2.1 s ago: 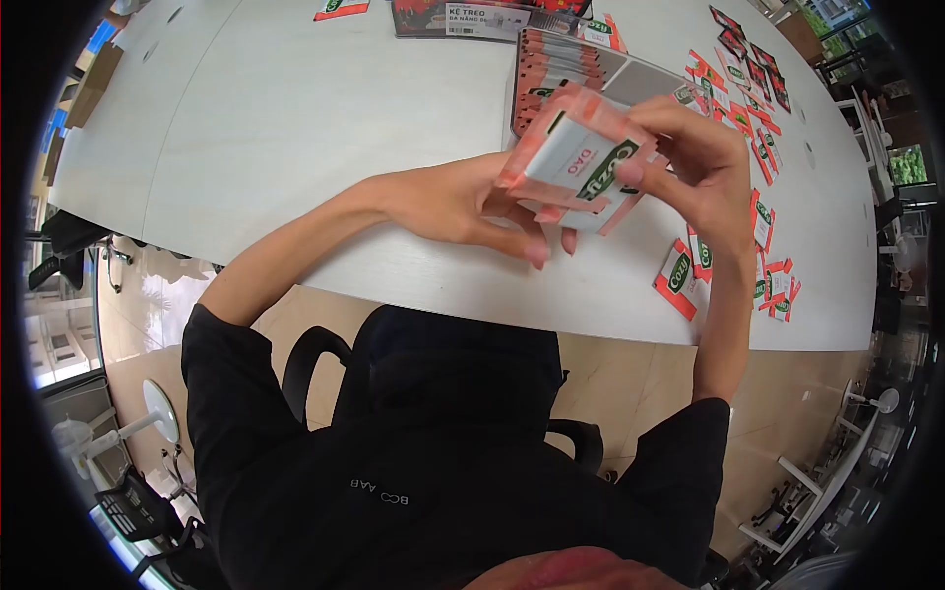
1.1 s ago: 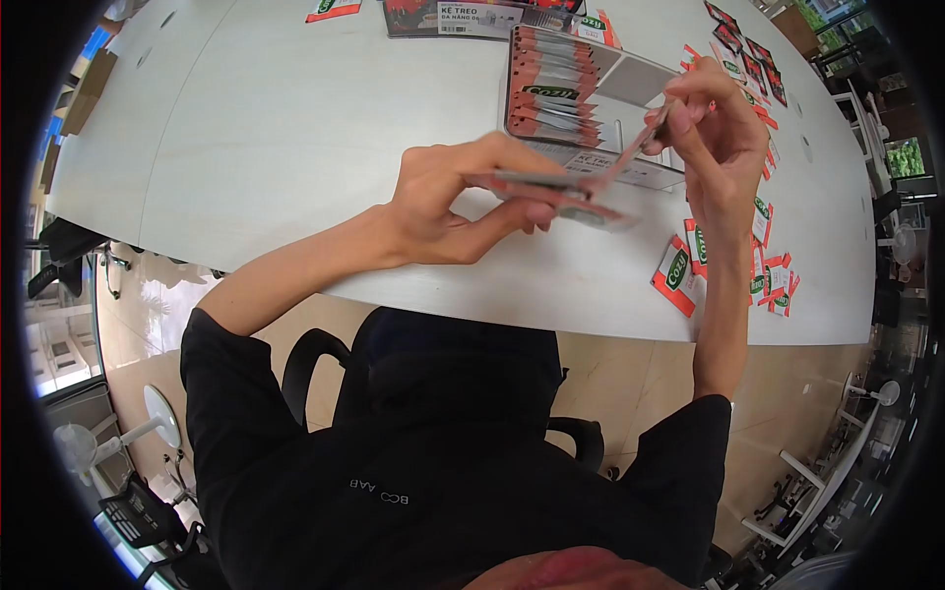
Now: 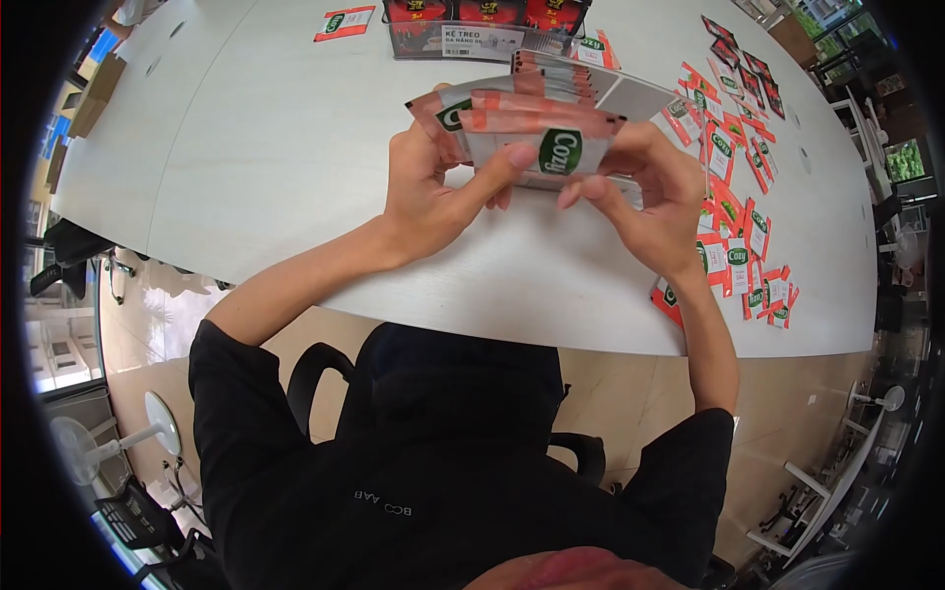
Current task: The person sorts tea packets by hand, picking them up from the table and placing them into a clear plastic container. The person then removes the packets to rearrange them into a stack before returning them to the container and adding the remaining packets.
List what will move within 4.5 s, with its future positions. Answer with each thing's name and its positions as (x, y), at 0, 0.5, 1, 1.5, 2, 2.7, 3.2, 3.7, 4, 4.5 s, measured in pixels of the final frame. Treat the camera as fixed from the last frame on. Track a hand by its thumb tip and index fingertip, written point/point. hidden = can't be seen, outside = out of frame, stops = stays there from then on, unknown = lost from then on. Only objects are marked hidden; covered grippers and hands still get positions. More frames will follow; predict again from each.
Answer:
stack of Cozy tea packets: (524, 139) (553, 192) (550, 195) (575, 180) (632, 120) (578, 115) (585, 122) (588, 129) stops
clear plastic container: (598, 100) (598, 100) (598, 100) (598, 100) (598, 100) (599, 138) (599, 138) (611, 145) (614, 154) (616, 154)
left hand: (522, 156)/(509, 119) (549, 232)/(549, 156) (553, 229)/(545, 172) (548, 236)/(552, 158) (532, 148)/(537, 100) (548, 176)/(513, 81) (545, 199)/(506, 79) (536, 201)/(529, 87) (538, 213)/(535, 97) (544, 217)/(527, 105)
right hand: (579, 171)/(584, 158) (613, 171)/(583, 145) (587, 189)/(553, 162) (617, 168)/(630, 156) (664, 118)/(668, 113) (613, 132)/(614, 107) (612, 143)/(619, 120) (615, 152)/(629, 146) (611, 159)/(629, 147) (619, 163)/(618, 132)

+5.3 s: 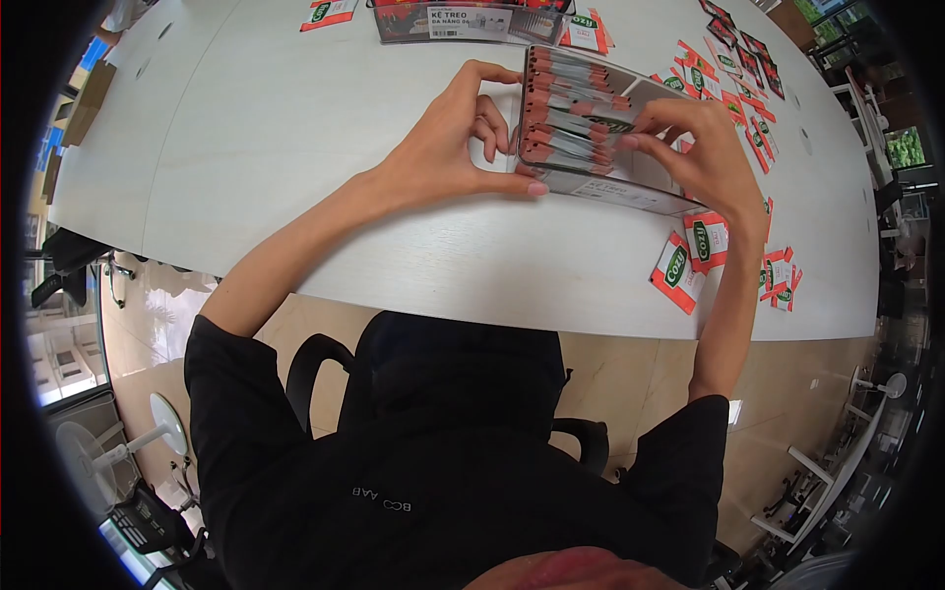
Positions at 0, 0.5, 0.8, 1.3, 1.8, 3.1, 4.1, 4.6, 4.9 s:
stack of Cozy tea packets: (598, 121) (678, 98) (645, 109) (642, 103) (587, 110) (578, 103) (570, 111) (556, 107) (554, 111)
clear plastic container: (608, 131) (621, 135) (619, 133) (617, 130) (616, 130) (609, 127) (601, 127) (596, 123) (590, 121)
right hand: (629, 143)/(634, 135) (701, 119)/(703, 121) (661, 120)/(675, 110) (668, 102)/(680, 85) (618, 126)/(632, 107) (623, 115)/(627, 104) (589, 118)/(581, 115) (560, 147)/(577, 92) (534, 174)/(546, 96)

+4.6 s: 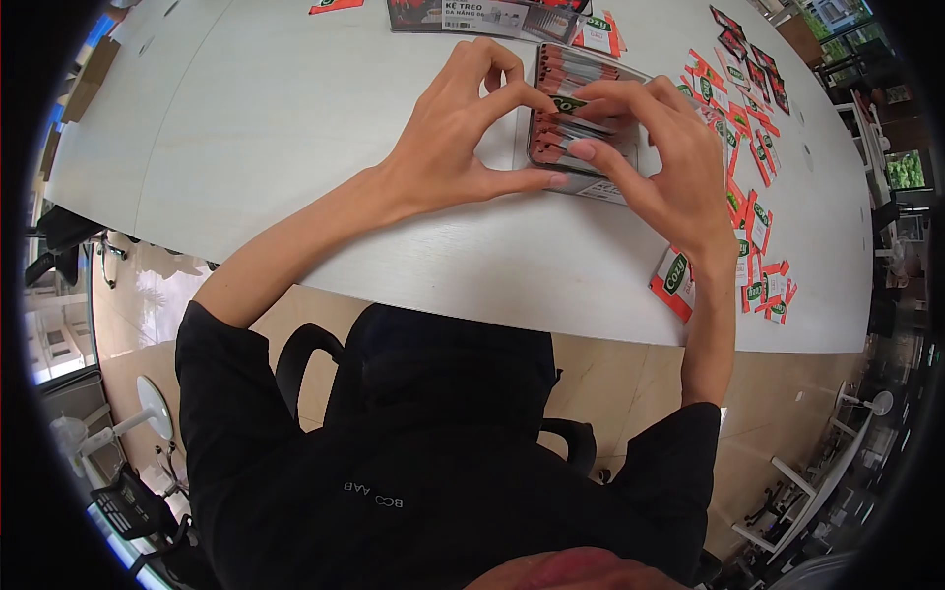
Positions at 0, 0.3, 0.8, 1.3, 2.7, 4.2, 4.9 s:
stack of Cozy tea packets: (570, 108) (567, 111) (565, 107) (562, 104) (648, 82) (616, 84) (577, 103)
left hand: (552, 182)/(548, 109) (545, 181)/(528, 45) (552, 190)/(522, 53) (550, 190)/(521, 53) (551, 190)/(538, 55) (544, 187)/(551, 96) (548, 189)/(559, 86)
right hand: (572, 148)/(592, 94) (543, 174)/(560, 96) (541, 184)/(581, 89) (547, 176)/(581, 80) (698, 81)/(703, 81) (668, 90)/(670, 81) (607, 112)/(597, 90)

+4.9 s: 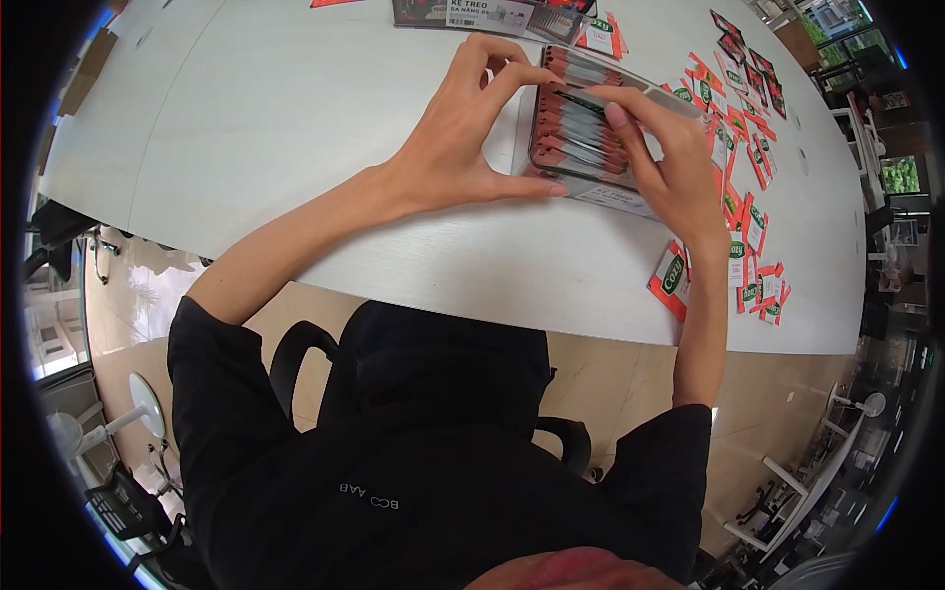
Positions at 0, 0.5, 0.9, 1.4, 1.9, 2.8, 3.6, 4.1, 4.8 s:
stack of Cozy tea packets: (582, 103) (574, 92) (570, 93) (565, 91) (561, 89) (559, 91) (564, 86) (565, 89) (561, 96)
clear plastic container: (617, 134) (614, 130) (611, 130) (612, 123) (597, 127) stops
left hand: (550, 188)/(565, 86) (547, 184)/(549, 91) (548, 183)/(536, 82) (541, 176)/(538, 64) (536, 129)/(529, 76) (528, 83)/(519, 69) (529, 73)/(525, 59) (518, 66)/(515, 54) (532, 82)/(532, 62)
right hand: (611, 113)/(601, 91) (577, 149)/(592, 98) (565, 154)/(595, 93) (554, 184)/(600, 91) (629, 100)/(631, 75) (604, 110)/(607, 96) (606, 86)/(610, 80) (627, 90)/(612, 72) (587, 102)/(590, 81)

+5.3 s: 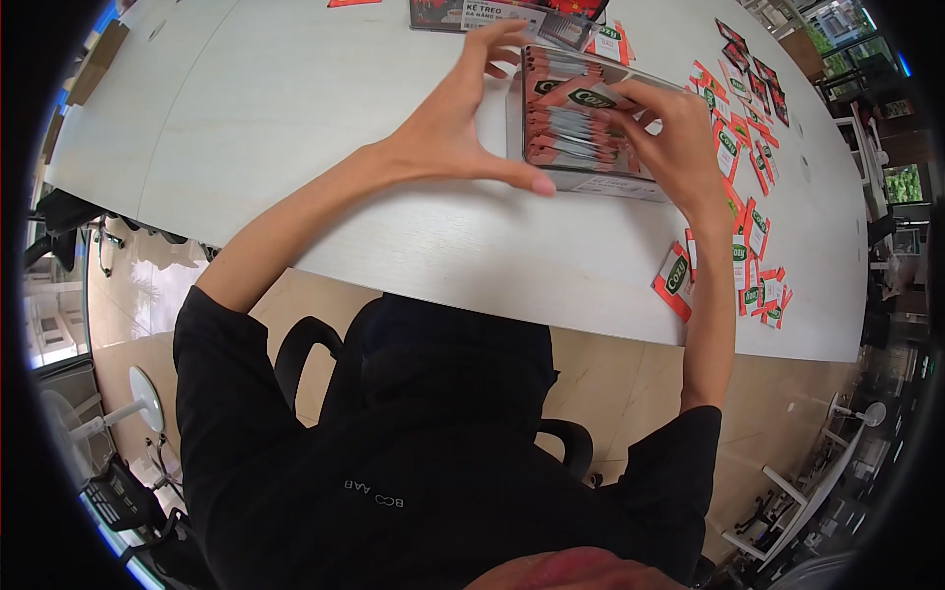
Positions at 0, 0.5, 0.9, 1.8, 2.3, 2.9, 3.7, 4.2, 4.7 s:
stack of Cozy tea packets: (585, 97) (568, 109) (569, 100) (571, 107) (596, 96) (675, 68) (583, 117) (702, 64) (684, 65)
left hand: (544, 175)/(531, 30) (541, 198)/(537, 36) (543, 202)/(540, 42) (546, 203)/(541, 46) (541, 202)/(547, 45) (529, 185)/(565, 107) (542, 158)/(547, 78) (559, 112)/(559, 84) (547, 77)/(533, 57)
right hand: (614, 115)/(606, 92) (604, 116)/(582, 92) (577, 106)/(570, 81) (596, 100)/(593, 76) (632, 91)/(634, 78) (720, 56)/(728, 51) (613, 106)/(612, 90) (732, 58)/(731, 49) (723, 52)/(724, 52)

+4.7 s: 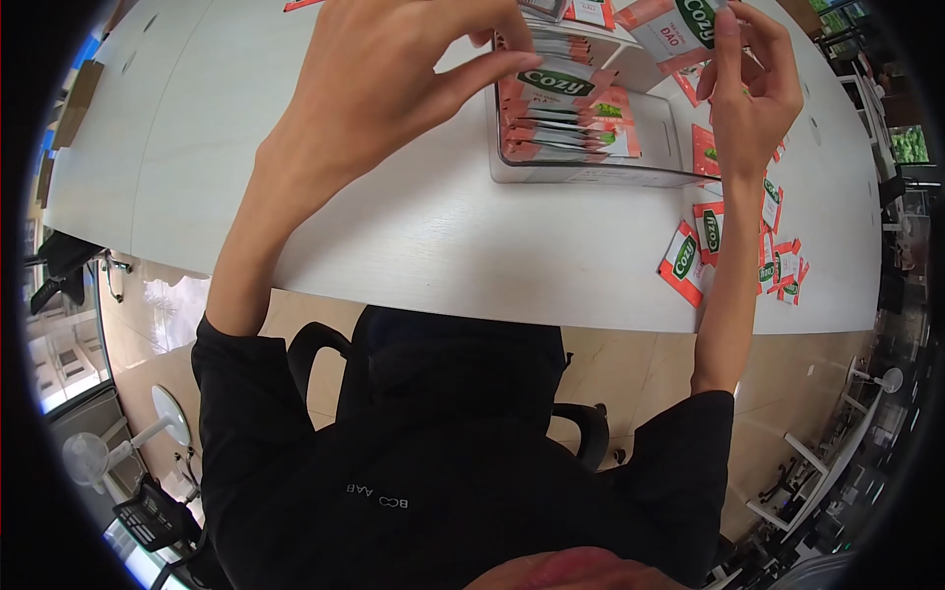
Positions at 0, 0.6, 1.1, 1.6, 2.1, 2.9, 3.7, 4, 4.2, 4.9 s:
stack of Cozy tea packets: (676, 27) (651, 53) (624, 69) (618, 66) (618, 66) (614, 74) (543, 39) stops
clear plastic container: (598, 115) (598, 115) (608, 113) (597, 100) (597, 102) (603, 104) (547, 78) (545, 75) (546, 77) (553, 73)
left hand: (514, 56)/(495, 34) (554, 119)/(543, 67) (543, 167)/(560, 102) (520, 151)/outside (521, 150)/outside (523, 154)/outside (453, 130)/outside (451, 130)/outside (453, 129)/outside (463, 129)/outside
right hand: (720, 10)/(722, 9) (698, 35)/(698, 31) (653, 69)/(659, 60) (636, 141)/(619, 114) (635, 140)/(615, 92) (647, 64)/(646, 39) (727, 70)/(735, 58) (732, 69)/(721, 56) (773, 99)/(782, 96) (742, 68)/(749, 51)

